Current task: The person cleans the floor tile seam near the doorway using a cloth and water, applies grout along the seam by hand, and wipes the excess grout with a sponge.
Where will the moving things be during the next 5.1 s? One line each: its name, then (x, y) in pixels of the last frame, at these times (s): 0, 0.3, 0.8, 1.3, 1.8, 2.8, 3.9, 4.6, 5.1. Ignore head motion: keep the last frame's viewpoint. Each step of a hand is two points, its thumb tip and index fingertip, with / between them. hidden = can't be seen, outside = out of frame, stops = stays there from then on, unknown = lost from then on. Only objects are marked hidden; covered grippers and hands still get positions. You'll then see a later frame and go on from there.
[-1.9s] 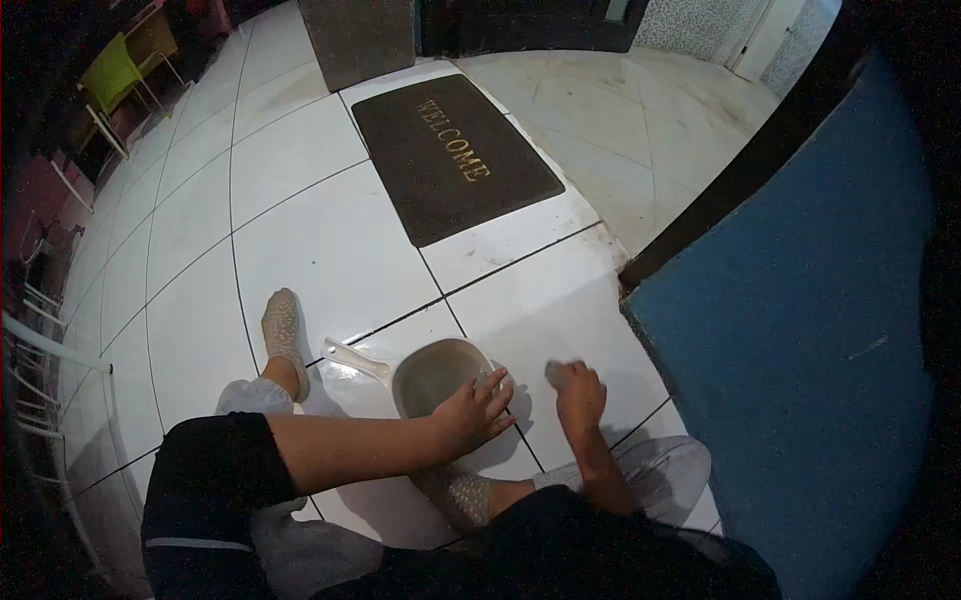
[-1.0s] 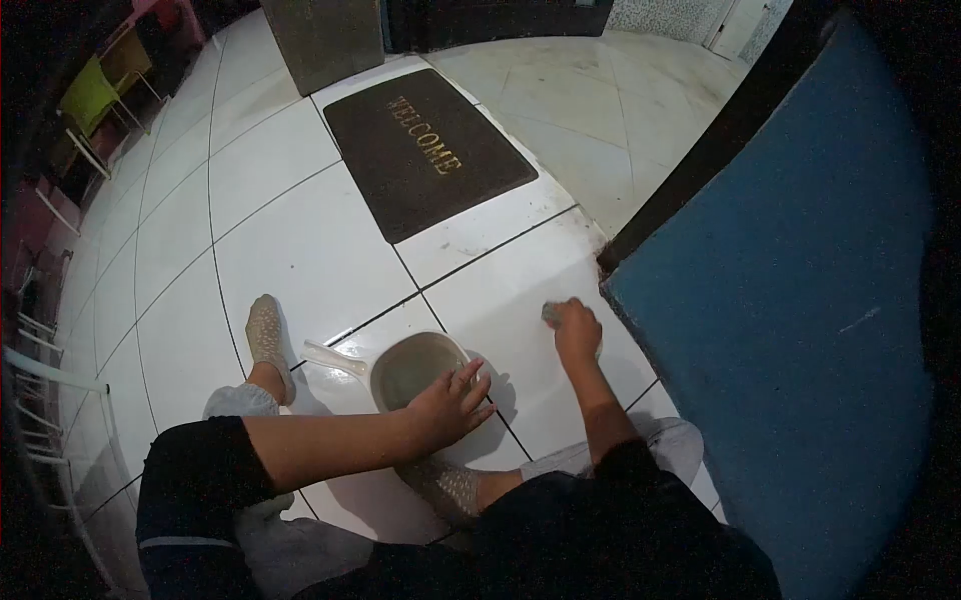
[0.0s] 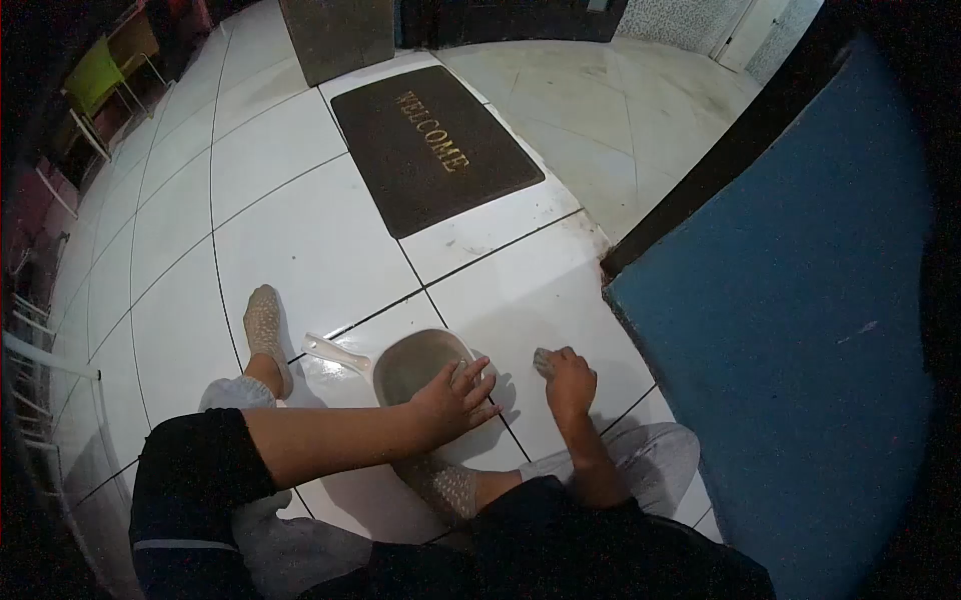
small grey cloth: (542, 360) (556, 300) (558, 307) (580, 329) (561, 319) (557, 320) (552, 286) (515, 303) (514, 297)
right hand: (555, 366)/(556, 355) (560, 307)/(561, 300) (561, 317)/(564, 305) (582, 322)/(572, 317) (554, 332)/(567, 317) (549, 332)/(565, 320) (542, 299)/(563, 292) (512, 316)/(523, 293) (510, 310)/(524, 292)

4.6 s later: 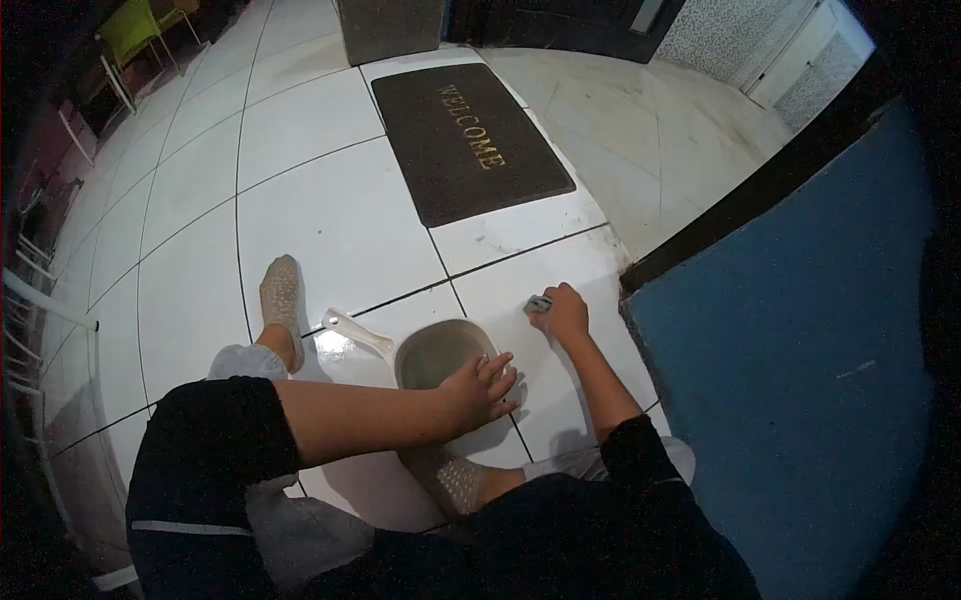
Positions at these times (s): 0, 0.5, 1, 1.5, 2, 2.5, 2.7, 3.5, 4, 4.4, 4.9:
white plastic water dipper: (441, 357) (441, 357) (441, 357) (441, 357) (441, 357) (441, 357) (449, 372) (455, 376) (493, 370) (512, 372) (491, 370)
small grey cloth: (538, 304) (537, 299) (534, 303) (533, 312) (542, 324) (546, 332) (543, 351) (605, 366) (697, 380) (692, 374) (687, 378)
small pale sponge: hidden hidden hidden hidden hidden hidden hidden (590, 366) (696, 358) (689, 353) (685, 359)
left hand: (476, 417)/(516, 402) (474, 417)/(515, 402) (476, 418)/(516, 403) (476, 415)/(515, 402) (477, 417)/(514, 402) (470, 412)/(516, 397) (442, 423)/(514, 386) (441, 432)/(514, 360) (470, 420)/(552, 358) (495, 423)/(573, 358) (519, 410)/(574, 343)
right hand: (533, 317)/(546, 296) (532, 311)/(547, 295) (530, 316)/(542, 300) (529, 328)/(545, 314) (539, 335)/(548, 319) (551, 348)/(553, 333) (551, 363)/(551, 350) (600, 362)/(600, 355) (716, 372)/(710, 357) (708, 366)/(702, 353) (707, 363)/(694, 353)

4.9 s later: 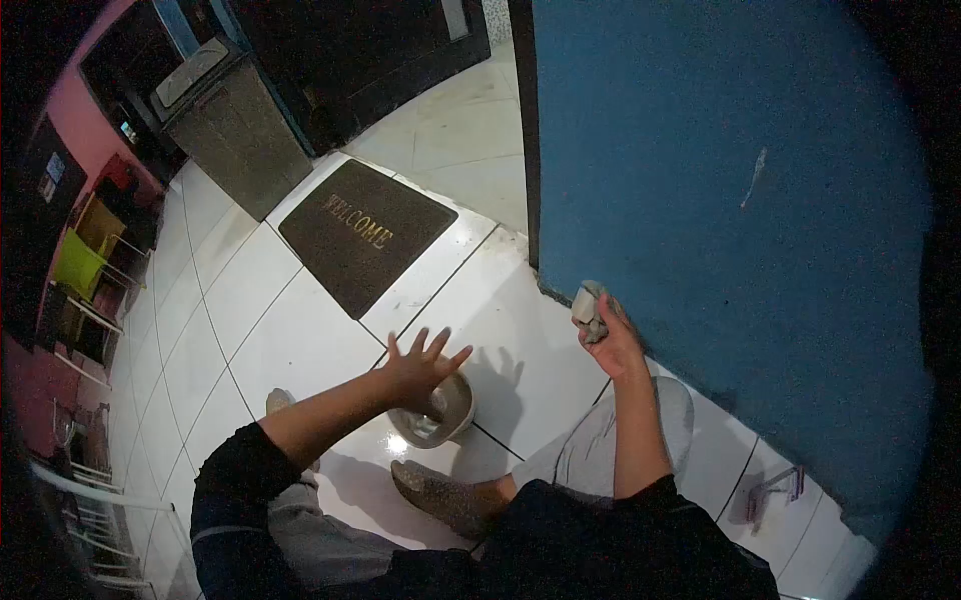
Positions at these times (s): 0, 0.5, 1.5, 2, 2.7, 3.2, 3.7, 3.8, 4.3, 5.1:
small grey cloth: (596, 319) (582, 336) (586, 344) (594, 325) (581, 327) (580, 331) (581, 331) (583, 330) (582, 361) (578, 357)
small pale sponge: (583, 304) (564, 317) hidden hidden (537, 320) (553, 327) hidden hidden hidden hidden
left hand: (442, 424)/(464, 351) (552, 347)/(534, 331) (523, 368)/(524, 344) (531, 360)/(531, 347) (537, 323)/(534, 312) (551, 331)/(551, 321) (548, 320)/(547, 308) (548, 314)/(547, 304) (551, 330)/(550, 319) (558, 341)/(557, 327)
right hand: (604, 295)/(594, 292) (588, 304)/(574, 312) (586, 340)/(602, 343) (592, 320)/(605, 327) (580, 319)/(590, 325) (581, 324)/(595, 327) (580, 327)/(594, 331) (582, 326)/(596, 331) (579, 359)/(593, 356) (573, 355)/(591, 356)

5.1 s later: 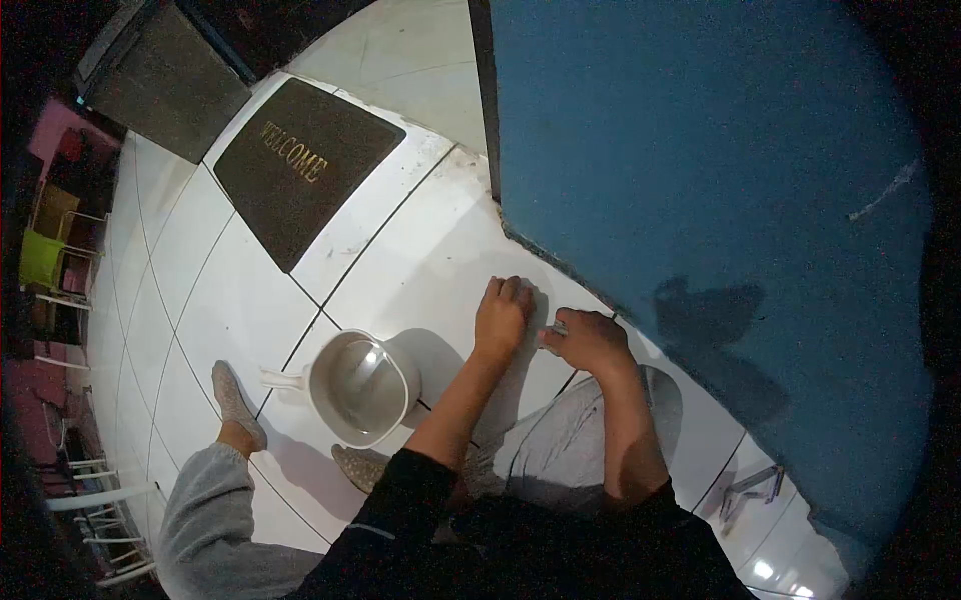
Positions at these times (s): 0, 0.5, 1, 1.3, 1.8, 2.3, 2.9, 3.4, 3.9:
left hand: (525, 305)/(525, 287) (533, 287)/(536, 271) (537, 295)/(537, 287) (537, 284)/(541, 265) (539, 301)/(537, 292) (540, 297)/(539, 288) (537, 296)/(542, 286) (539, 300)/(539, 290) (537, 283)/(538, 278)

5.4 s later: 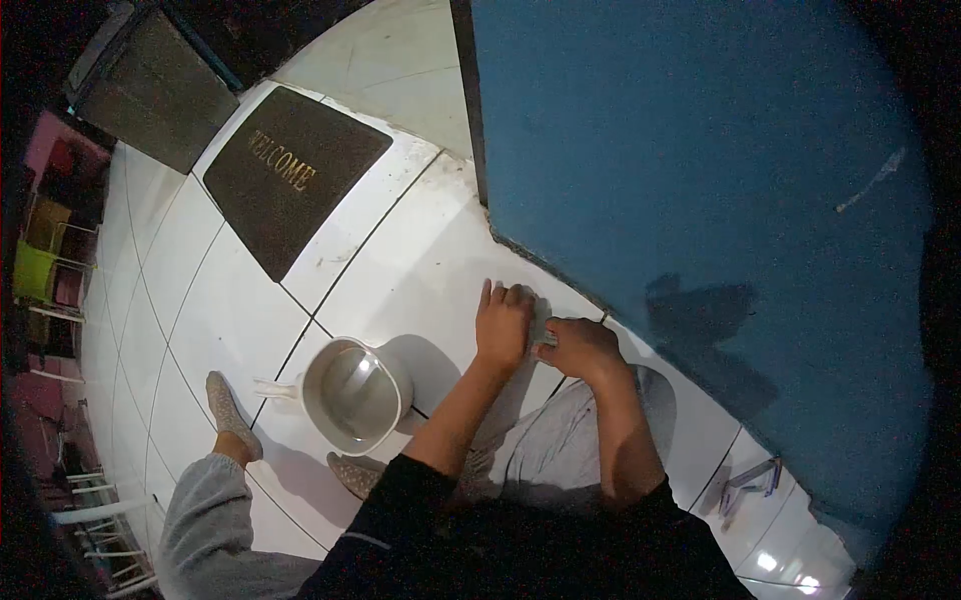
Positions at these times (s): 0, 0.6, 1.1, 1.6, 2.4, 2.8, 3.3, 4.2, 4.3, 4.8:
small grey cloth: (542, 345) (537, 346) (538, 347) (537, 346) (242, 418) (246, 398) (316, 364) (504, 331) (543, 320) (545, 335)
small pale sponge: hidden hidden hidden hidden (178, 450) (183, 444) (200, 432) hidden hidden hidden
left hand: (524, 308)/(528, 297) (528, 292)/(527, 280) (524, 283)/(522, 270) (509, 343)/(506, 324) (181, 455)/(170, 445) (187, 451)/(176, 442) (206, 443)/(191, 424) (393, 400)/(371, 363) (471, 389)/(461, 358) (477, 341)/(470, 323)
right hand: (535, 352)/(552, 336) (531, 353)/(547, 336) (531, 354)/(548, 339) (527, 357)/(545, 339) (253, 422)/(227, 400) (257, 402)/(226, 363) (313, 345)/(311, 320) (515, 295)/(513, 266) (555, 279)/(554, 256) (537, 314)/(533, 305)

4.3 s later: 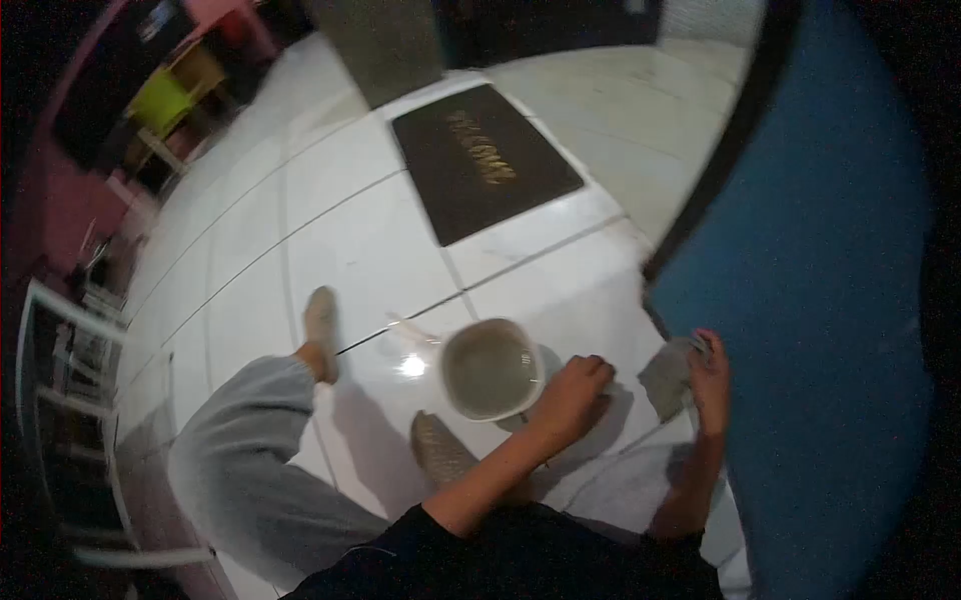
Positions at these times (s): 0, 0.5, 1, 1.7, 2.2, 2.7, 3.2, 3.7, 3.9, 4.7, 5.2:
small grey cloth: (670, 376) (659, 392) (648, 391) (833, 560) hidden (820, 509) (643, 381) (608, 395) (605, 390) (597, 382) (631, 367)
small pale sponge: hidden hidden hidden (788, 543) outside (724, 444) (596, 363) (569, 340) (557, 334) hidden hidden
left hand: (608, 404)/(614, 376) (606, 375)/(608, 358) (614, 320)/(610, 308) (793, 549)/(808, 532) unknown
right hand: (693, 349)/(697, 333) (662, 373)/(660, 365) (650, 379)/(649, 371) (835, 563)/(848, 546) unknown

